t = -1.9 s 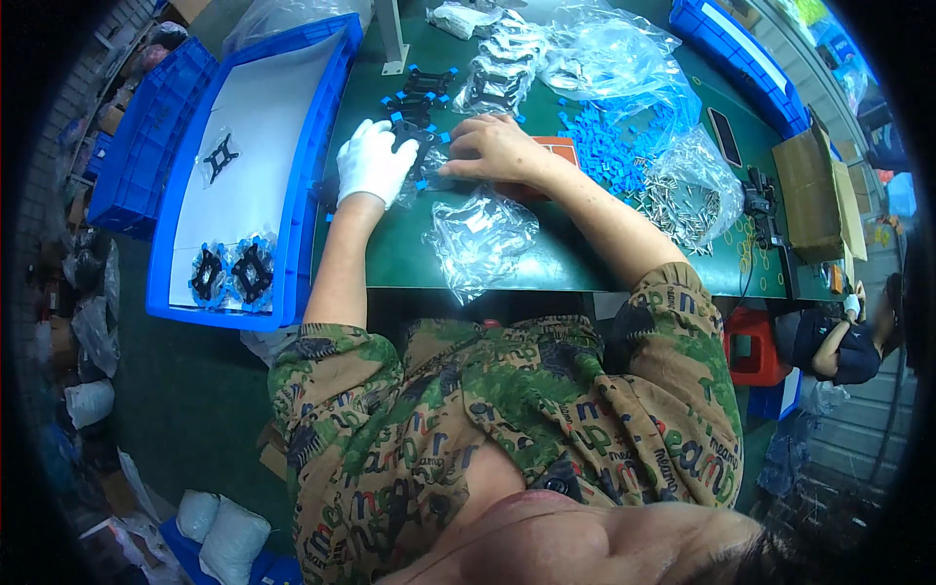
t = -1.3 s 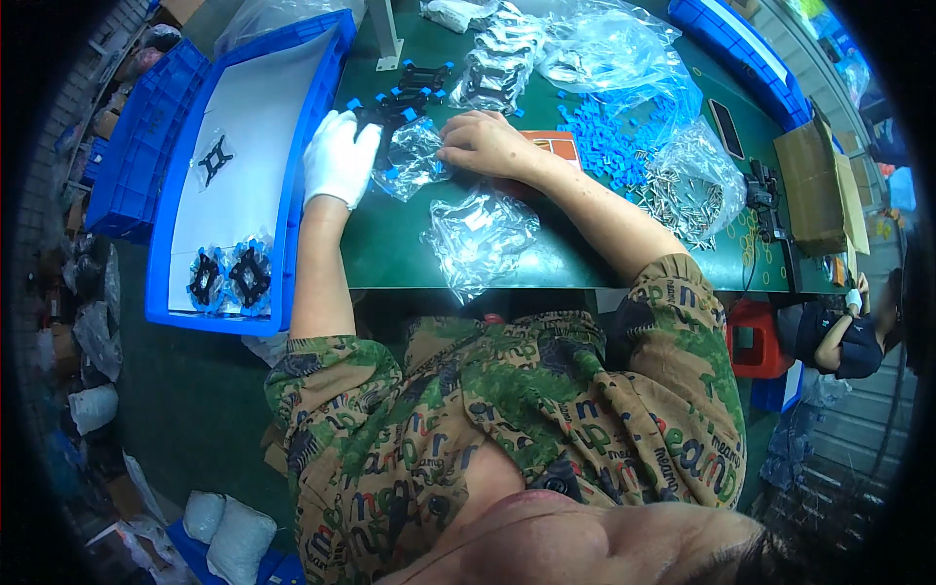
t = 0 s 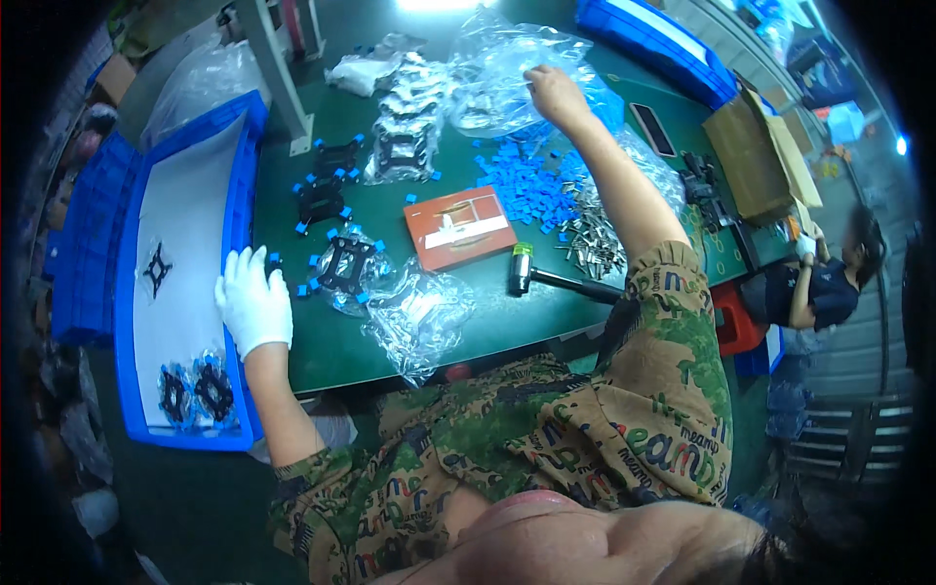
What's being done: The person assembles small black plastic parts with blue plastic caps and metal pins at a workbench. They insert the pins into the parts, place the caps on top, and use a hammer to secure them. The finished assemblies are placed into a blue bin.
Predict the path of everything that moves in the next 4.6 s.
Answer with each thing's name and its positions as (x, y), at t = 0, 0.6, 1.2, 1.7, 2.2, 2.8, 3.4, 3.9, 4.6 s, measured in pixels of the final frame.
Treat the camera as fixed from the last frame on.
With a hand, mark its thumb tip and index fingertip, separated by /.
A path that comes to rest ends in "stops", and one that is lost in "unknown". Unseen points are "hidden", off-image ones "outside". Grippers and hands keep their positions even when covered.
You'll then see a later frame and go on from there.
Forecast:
black bracket with blue caps: (288, 278) (298, 303) (320, 226) (363, 231) (357, 233) (355, 261) (315, 304) (315, 304) hidden
black bracket with blue caps: (320, 202) (320, 202) (320, 202) (320, 202) (320, 202) (320, 202) (320, 202) (330, 202) (236, 286)
small clear plastic bag: (515, 85) (482, 88) (335, 281) (345, 281) (345, 281) (345, 281) (345, 281) (345, 281) hidden
small clear plastic bag: hidden hidden hidden hidden hidden hidden (516, 104) (497, 70) (296, 296)
left hand: (277, 266)/(265, 247) (282, 305)/(272, 268) (317, 243)/(299, 204) (351, 236)/(341, 206) (347, 236)/(339, 216) (349, 257)/(331, 223) (290, 263)/(279, 251) (323, 196)/(329, 180) (233, 292)/(221, 271)
right hand: (528, 87)/(533, 83) (504, 82)/(503, 75) (395, 267)/(376, 249) (421, 256)/(414, 244) (427, 252)/(417, 242) (528, 115)/(527, 112) (524, 109)/(532, 109) (521, 64)/(507, 69) (347, 328)/(326, 309)

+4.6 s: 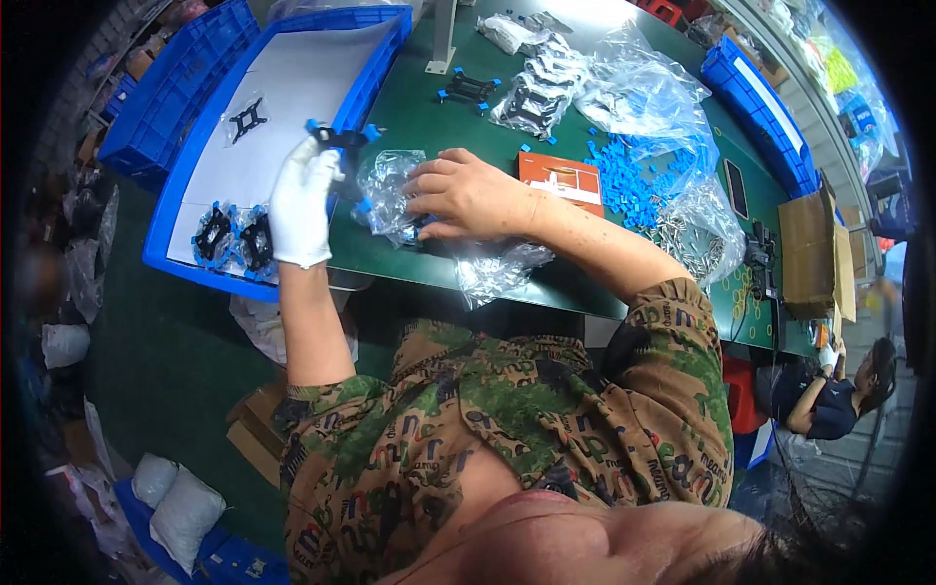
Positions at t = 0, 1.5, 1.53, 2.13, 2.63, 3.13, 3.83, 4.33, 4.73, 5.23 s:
black bracket with blue caps: (342, 149) (417, 178) (418, 178) (425, 188) (425, 188) (425, 188) hidden hidden hidden hidden
black bracket with blue caps: (469, 89) (469, 89) (469, 89) (469, 89) (469, 89) (456, 97) (344, 130) (418, 167) (424, 174) (404, 164)
small clear plastic bag: (392, 184) (418, 202) (418, 202) (428, 194) (428, 194) (428, 194) hidden hidden hidden hidden
small clear plastic bag: hidden hidden hidden hidden hidden (606, 116) (401, 174) (435, 188) stops
left hand: (330, 157)/(323, 135) (403, 179)/(398, 163) (403, 179)/(399, 164) (413, 181)/(412, 157) (459, 73)/(460, 63) (457, 93)/(461, 82) (338, 145)/(336, 127) (407, 172)/(398, 157) (412, 173)/(406, 159) (400, 165)/(390, 154)
right hand: (427, 234)/(412, 209) (460, 233)/(449, 218) (460, 233)/(450, 218) (534, 191)/(530, 179) (639, 104)/(636, 98) (627, 123)/(635, 124) (404, 156)/(399, 147) (472, 139)/(466, 127) (504, 174)/(499, 166) (476, 204)/(465, 190)

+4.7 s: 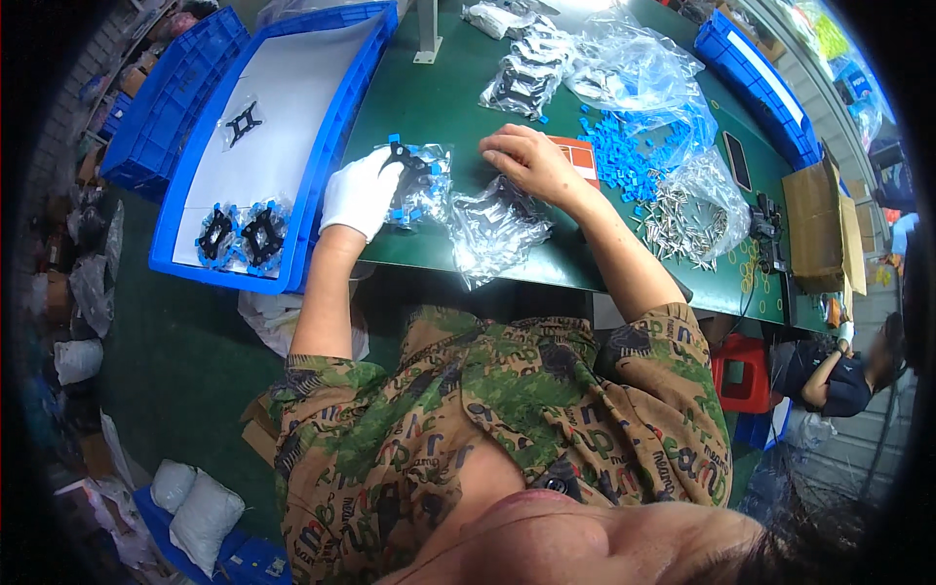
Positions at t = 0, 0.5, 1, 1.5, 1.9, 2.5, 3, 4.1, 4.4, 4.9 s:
black bracket with blue caps: (409, 165) (389, 157) (409, 172) (404, 168) (401, 165) (414, 169) stops
left hand: (397, 164)/(390, 152) (384, 158)/(374, 149) (397, 174)/(392, 160) (399, 169)/(392, 153) (391, 168)/(385, 152) (405, 171)/(405, 155) (410, 189)/(403, 176) (397, 170)/(389, 132) (409, 174)/(408, 127) (407, 181)/(440, 141)
right hand: (490, 157)/(484, 150) (464, 189)/(451, 177) (453, 175)/(442, 171) (465, 173)/(453, 164) (467, 176)/(457, 167) (471, 179)/(460, 169) (468, 194)/(459, 183) (472, 182)/(462, 169) (473, 186)/(462, 172) (476, 187)/(466, 178)

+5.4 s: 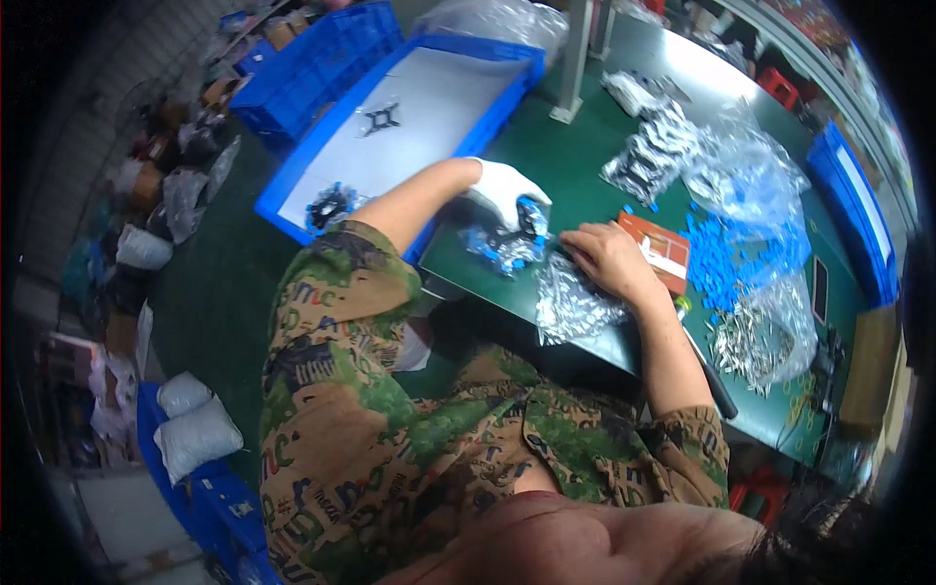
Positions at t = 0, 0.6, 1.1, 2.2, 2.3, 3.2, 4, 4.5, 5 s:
black bracket with blue caps: (519, 221) (399, 121) (288, 180) (300, 194) (295, 195) hidden hidden hidden hidden
stack of capped brackets and plastic bags: (507, 235) (398, 132) (291, 188) (298, 201) stops
black bracket without caps: (382, 118) (382, 118) (382, 118) (382, 118) (382, 118) (382, 118) (385, 123) (380, 116) (421, 61)
small clear plastic bag: (380, 117) (380, 117) (380, 117) (380, 117) (380, 117) (380, 117) (385, 119) (381, 114) (420, 57)
left hand: (507, 231)/(544, 204) (391, 132)/(403, 98) (283, 185)/(287, 166) (288, 192)/(298, 182) (287, 183)/(294, 176) (375, 136)/(359, 127) (367, 108)/(363, 106) (376, 102)/(370, 103) (398, 51)/(396, 53)
right hand: (572, 251)/(568, 240) (574, 260)/(568, 245) (573, 266)/(567, 253) (571, 269)/(566, 259) (571, 269)/(566, 259) (570, 266)/(566, 251) (574, 275)/(567, 259) (572, 275)/(565, 261) (588, 227)/(586, 212)

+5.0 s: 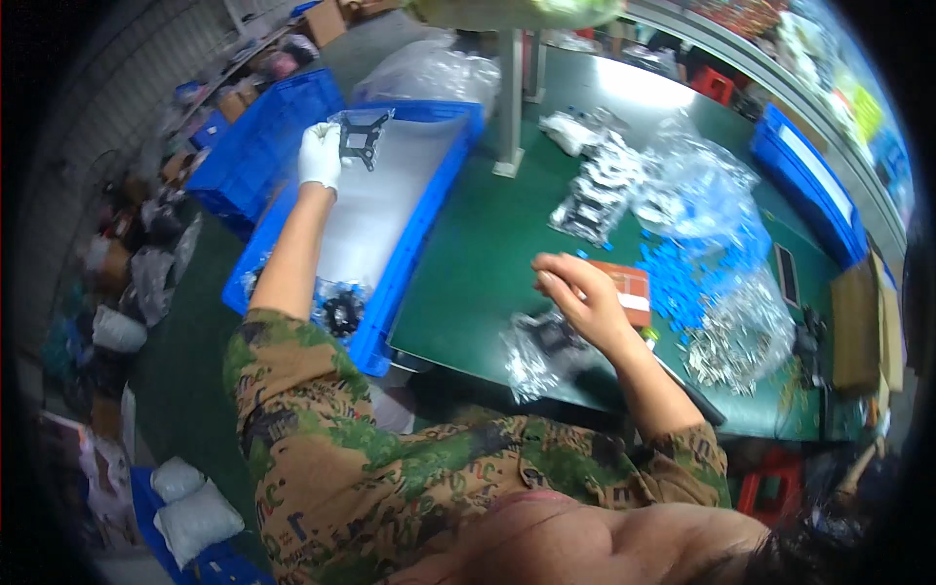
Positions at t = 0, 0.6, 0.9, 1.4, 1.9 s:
black bracket without caps: (360, 139) (583, 373) (585, 353) (539, 341) (585, 399)
small clear plastic bag: (358, 135) (589, 370) (629, 334) (659, 196) hidden
left hand: (336, 125)/(334, 127) (567, 364)/(576, 334) (551, 326)/(564, 315) (495, 341)/(508, 316) (562, 376)/(571, 353)
right hand: (542, 283)/(538, 268) (597, 356)/(612, 362) (673, 306)/(657, 306) (678, 197)/(674, 190) (707, 282)/(710, 272)

